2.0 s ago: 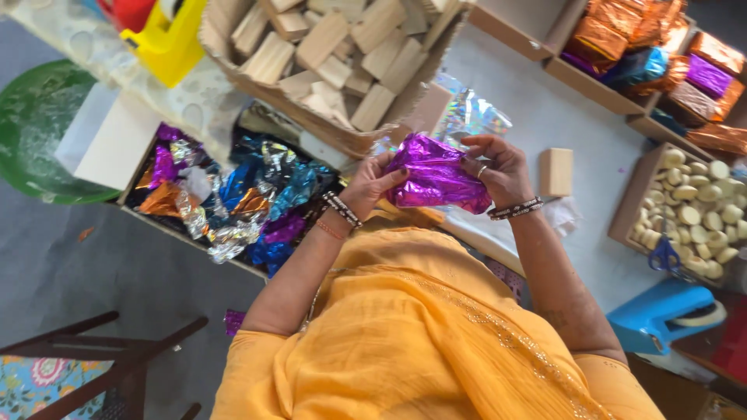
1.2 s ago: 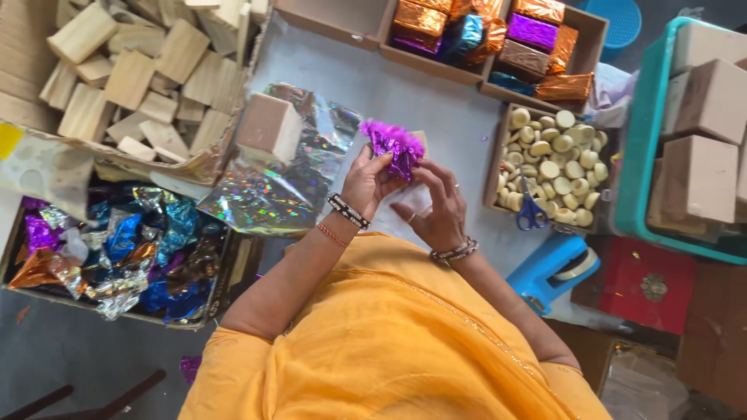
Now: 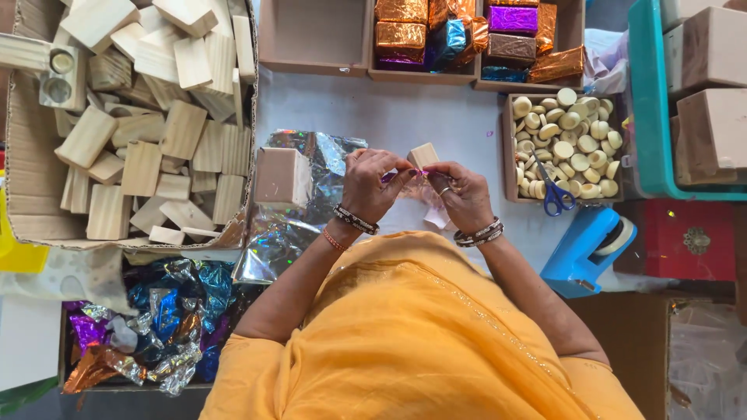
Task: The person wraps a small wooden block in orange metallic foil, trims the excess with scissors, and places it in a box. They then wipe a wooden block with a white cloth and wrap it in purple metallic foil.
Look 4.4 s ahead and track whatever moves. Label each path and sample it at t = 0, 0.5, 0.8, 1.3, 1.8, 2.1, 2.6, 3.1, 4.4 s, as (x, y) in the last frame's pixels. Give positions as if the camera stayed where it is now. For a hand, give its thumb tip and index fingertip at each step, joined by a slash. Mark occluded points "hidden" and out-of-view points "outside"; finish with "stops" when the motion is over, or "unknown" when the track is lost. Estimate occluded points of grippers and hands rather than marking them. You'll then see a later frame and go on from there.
purple metallic foil sheet: (417, 187) (413, 188) (413, 189) (418, 183) (414, 174) (395, 170) (370, 162) (395, 174) (368, 137)
small white cloth: (437, 215) (437, 215) (437, 215) (437, 215) (437, 215) (437, 215) (454, 209) (499, 211) (499, 211)
left hand: (412, 173)/(408, 170) (402, 165)/(397, 163) (400, 160)/(393, 159) (375, 151)/(371, 154) (384, 156)/(387, 162) (353, 142)/(356, 147) (345, 150)/(349, 146) (379, 159)/(388, 154) (333, 168)/(309, 142)
right hand: (433, 178)/(428, 168) (430, 172)/(426, 168) (429, 171)/(424, 167) (455, 165)/(449, 161) (455, 155)/(452, 149) (462, 173)/(463, 154) (461, 224)/(458, 214) (455, 197)/(467, 184) (423, 190)/(443, 162)

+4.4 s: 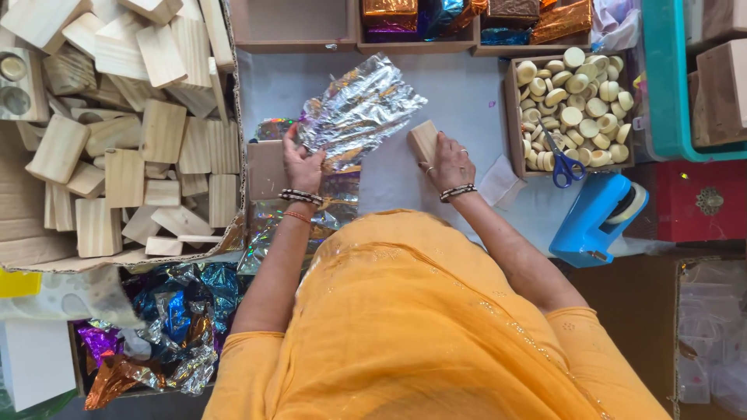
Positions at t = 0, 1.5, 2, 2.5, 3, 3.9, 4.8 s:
purple metallic foil sheet: (360, 112) (387, 160) (405, 140) (402, 147) (403, 143) stops
small wooden block: (425, 144) (479, 156) stops
left hand: (325, 149)/(297, 123) (356, 153)/(351, 124) (390, 194)/(394, 168) (381, 193)/(393, 171) (358, 187)/(365, 178) (357, 182)/(351, 187) (383, 176)/(382, 163)
right hand: (422, 165)/(442, 133) (400, 198)/(402, 166) (407, 178)/(415, 147) (429, 201)/(436, 168) (401, 200)/(399, 163) (401, 202)/(399, 166) (400, 176)/(398, 167)

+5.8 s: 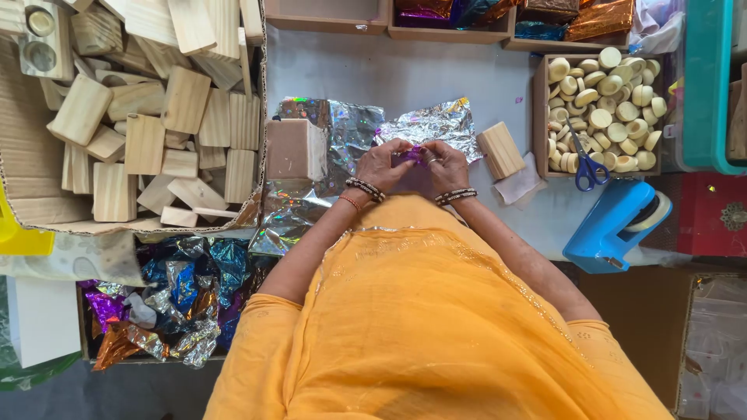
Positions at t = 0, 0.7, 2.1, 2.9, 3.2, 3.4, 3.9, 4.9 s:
purple metallic foil sheet: (428, 132) (426, 134) (436, 117) (435, 131) (430, 135) (422, 128) (419, 123) (435, 138)
left hand: (410, 156)/(409, 148) (416, 153)/(414, 153) (422, 148)/(425, 145) (428, 161)/(423, 151) (414, 156)/(412, 153) (407, 157)/(404, 149) (396, 153)/(392, 145) (401, 170)/(405, 169)
right hand: (422, 151)/(421, 149) (424, 155)/(428, 146) (437, 148)/(439, 143) (434, 152)/(435, 159) (448, 149)/(446, 153) (465, 143)/(461, 146) (553, 204)/(555, 210) (491, 161)/(486, 152)

